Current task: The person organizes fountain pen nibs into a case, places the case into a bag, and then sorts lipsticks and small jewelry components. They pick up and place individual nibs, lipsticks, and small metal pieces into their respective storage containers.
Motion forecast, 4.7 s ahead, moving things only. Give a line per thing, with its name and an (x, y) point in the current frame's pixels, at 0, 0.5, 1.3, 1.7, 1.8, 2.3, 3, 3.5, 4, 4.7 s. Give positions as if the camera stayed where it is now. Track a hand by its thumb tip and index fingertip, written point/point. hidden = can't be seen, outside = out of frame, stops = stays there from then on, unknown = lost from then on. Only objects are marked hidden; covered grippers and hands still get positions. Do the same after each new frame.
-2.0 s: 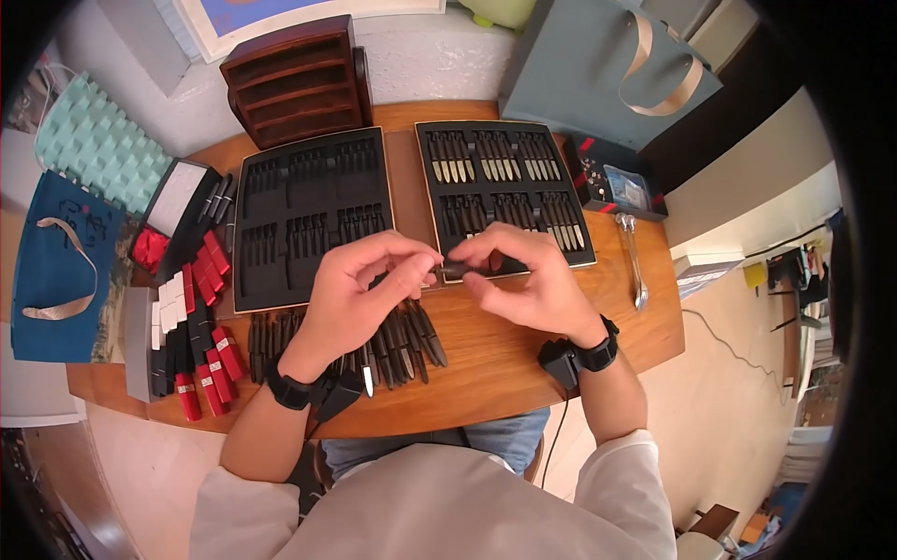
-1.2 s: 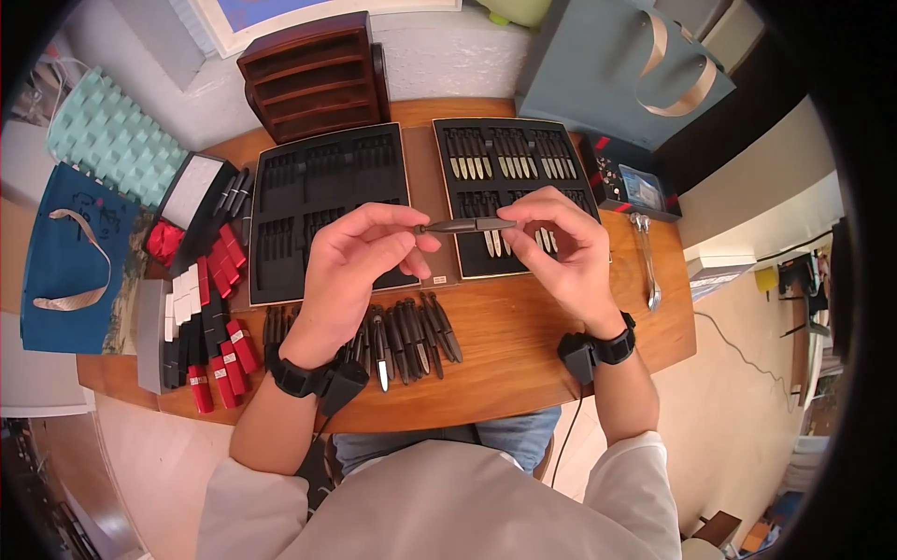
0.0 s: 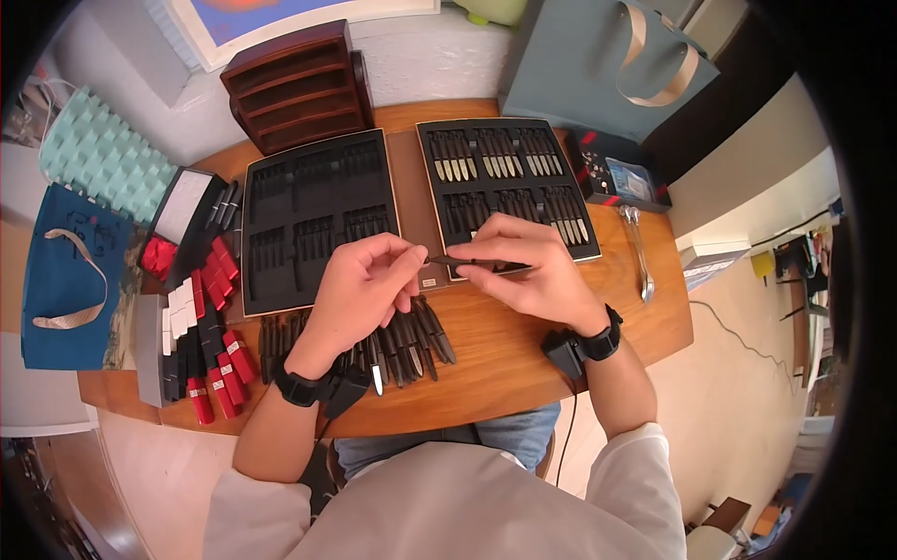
dark fountain pen nib unit with silver end: (468, 262) (474, 234) (468, 240) (466, 236) (466, 235) (464, 231) (464, 231) hidden hidden hidden
dark fountain pen nib unit with silver end: hidden hidden hidden hidden hidden (438, 310) (443, 313) (464, 261) (461, 255) (465, 243)
left hand: (420, 253)/(425, 262) (432, 262)/(435, 262) (472, 307)/(473, 269) (462, 294)/(464, 262) (433, 270)/(443, 251) (402, 243)/(410, 236) (410, 246)/(420, 242) (421, 259)/(436, 244) (411, 244)/(420, 235) (406, 246)/(414, 260)
right hand: (471, 273)/(458, 249) (475, 228)/(476, 216) (481, 240)/(465, 225) (474, 239)/(464, 224) (467, 248)/(459, 230) (456, 332)/(437, 304) (462, 323)/(453, 305) (479, 278)/(459, 248) (473, 278)/(454, 236) (480, 259)/(461, 228)

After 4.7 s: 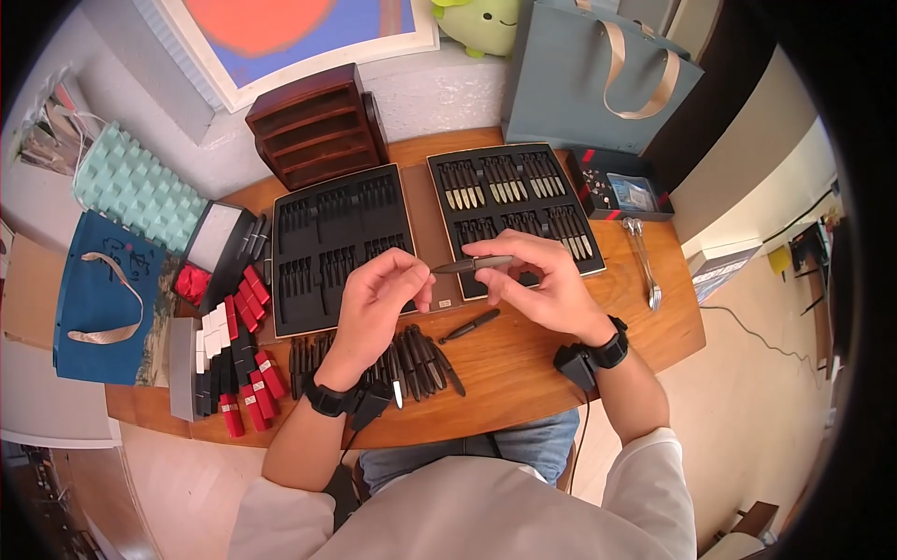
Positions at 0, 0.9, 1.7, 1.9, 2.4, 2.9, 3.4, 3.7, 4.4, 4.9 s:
dark fountain pen nib unit with silver end: (471, 265) (468, 259) (464, 264) (459, 250) hidden hidden hidden hidden hidden hidden
dark fountain pen nib unit with silver end: (469, 326) (469, 326) (469, 326) (469, 326) (428, 288) (402, 256) (409, 247) (404, 245) stops
left hand: (420, 270)/(427, 282) (459, 308)/(462, 279) (472, 320)/(475, 281) (434, 279)/(444, 258) (398, 256)/(409, 249) (391, 274)/(394, 251) (379, 265)/(385, 252) (367, 260)/(382, 255) stops
right hand: (486, 278)/(467, 252) (476, 265)/(473, 248) (486, 260)/(468, 248) (486, 289)/(475, 280) (449, 291)/(446, 275) (441, 262)/(433, 242) (451, 250)/(440, 226) (462, 239)/(443, 224) stops

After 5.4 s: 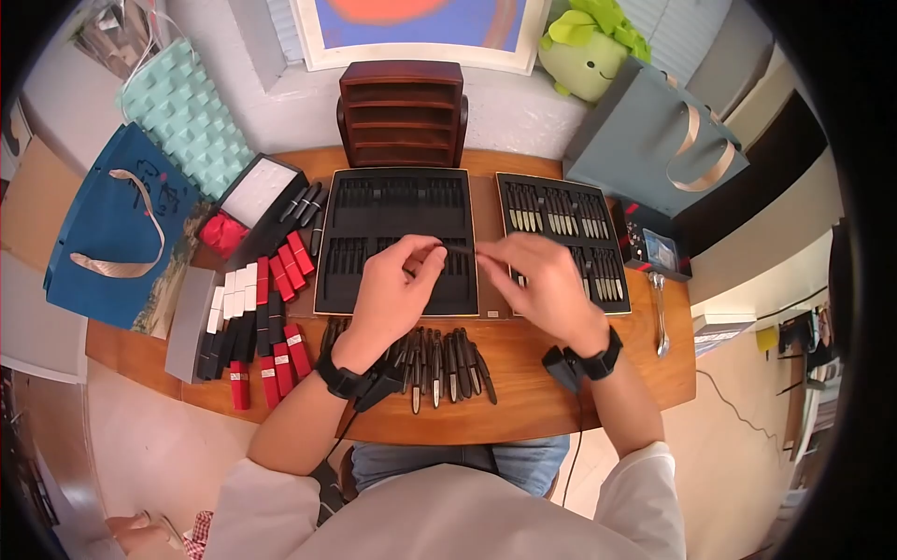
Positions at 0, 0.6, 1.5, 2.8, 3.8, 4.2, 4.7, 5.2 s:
dark fountain pen nib unit with silver end: (467, 251) (460, 200) (462, 211) stops
dark fountain pen nib unit with silver end: hidden hidden hidden (472, 318) (494, 256) stops
left hand: (440, 257)/(441, 252) (448, 265)/(449, 247) (463, 279)/(465, 241) (456, 279)/(469, 267) (451, 265)/(459, 246) (453, 266)/(460, 245) (452, 262)/(459, 245) (448, 255)/(458, 255)
right hand: (487, 261)/(486, 248) (466, 207)/(474, 210) (472, 228)/(472, 219) (489, 327)/(486, 317) (520, 270)/(512, 243) (520, 272)/(510, 248) stops

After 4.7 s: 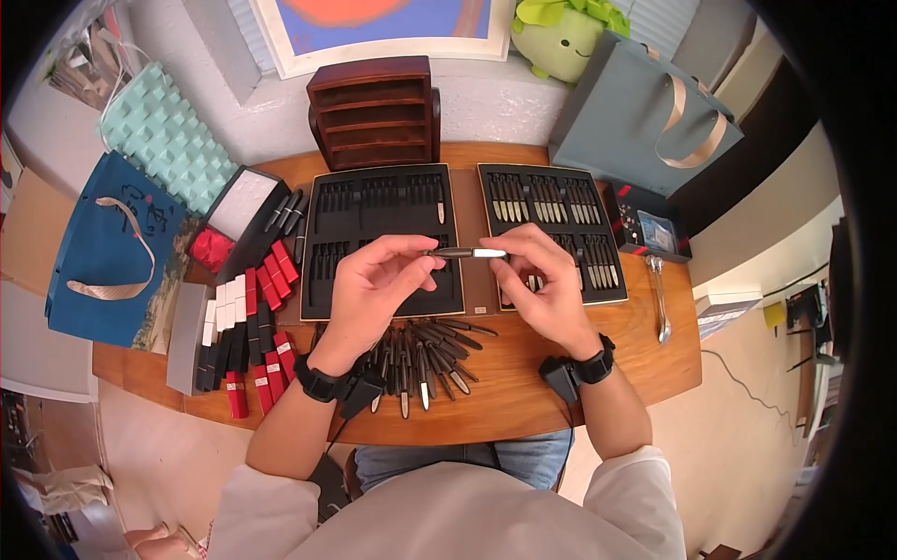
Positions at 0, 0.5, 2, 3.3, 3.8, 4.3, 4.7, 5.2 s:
dark fountain pen nib unit with silver end: (468, 253) (465, 255) (431, 202) stops
left hand: (426, 262)/(434, 244) (423, 255)/(436, 254) (426, 271)/(419, 259) (449, 287)/(459, 269) (439, 280)/(446, 259) (428, 270)/(435, 252) (426, 265)/(432, 250) (427, 261)/(439, 258)
right hand: (500, 266)/(484, 243) (500, 264)/(481, 241) (435, 213)/(437, 196) (486, 289)/(481, 272) (490, 284)/(483, 264) (493, 281)/(488, 261) (501, 273)/(491, 256) (497, 273)/(487, 253)

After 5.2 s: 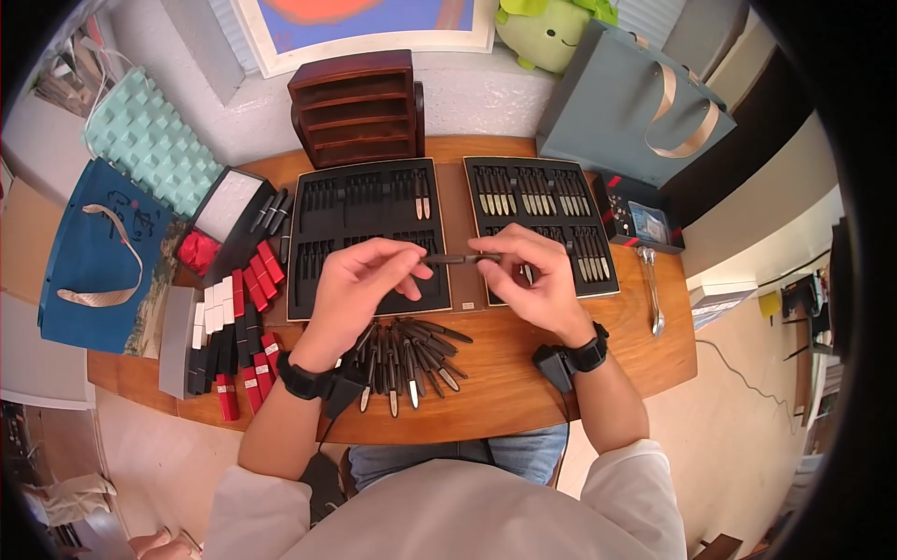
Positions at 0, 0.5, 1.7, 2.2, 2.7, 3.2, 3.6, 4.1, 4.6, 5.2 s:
dark fountain pen nib unit with silver end: (461, 259) (435, 218) (411, 198) stops
dark fountain pen nib unit with silver end: (444, 330) (444, 330) (444, 330) (444, 330) (447, 328) (458, 271) (455, 267) (457, 258) (458, 251) (412, 186)
left hand: (410, 257)/(423, 254) (392, 240)/(396, 232) (409, 261)/(405, 253) (409, 260)/(404, 253) (407, 256)/(411, 248) (433, 279)/(444, 270) (418, 262)/(437, 257) (400, 253)/(423, 248) (408, 252)/(422, 248) (409, 270)/(401, 255)
right hand: (483, 268)/(471, 248) (434, 226)/(430, 210) (417, 211)/(415, 193) (453, 247)/(448, 230) (467, 337)/(469, 325) (479, 284)/(478, 270) (475, 277)/(466, 256) (483, 269)/(472, 249) (499, 254)/(473, 238) (417, 183)/(413, 175)

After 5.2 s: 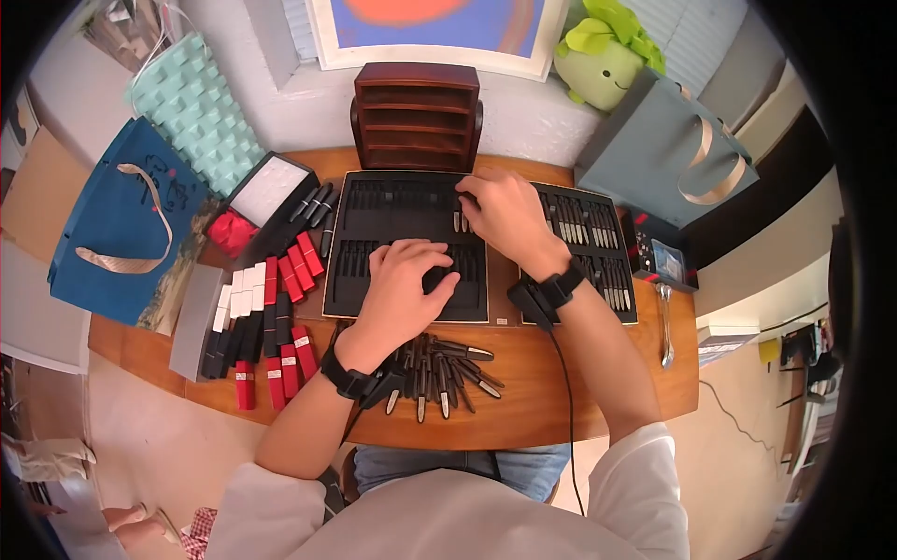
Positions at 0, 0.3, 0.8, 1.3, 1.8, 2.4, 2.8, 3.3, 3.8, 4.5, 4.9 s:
dark fountain pen nib unit with silver end: (465, 349) (465, 349) (465, 349) (465, 349) (466, 341) (480, 336) (503, 296) (492, 276) (498, 275) (486, 283) (469, 202)
left hand: (452, 281)/(445, 265) (453, 282)/(446, 267) (456, 275)/(452, 246) (451, 268)/(455, 237) (429, 240)/(434, 239) (459, 273)/(464, 265) (479, 301)/(491, 283) (465, 281)/(473, 264) (463, 282)/(471, 262) (449, 262)/(453, 268) (439, 248)/(437, 257)
right hand: (468, 198)/(465, 189) (454, 210)/(453, 199) (471, 216)/(453, 207) (483, 232)/(468, 222) (467, 352)/(471, 335) (488, 343)/(487, 330) (512, 307)/(506, 286) (524, 295)/(517, 272) (527, 291)/(520, 270) (501, 301)/(489, 279) (471, 208)/(473, 200)

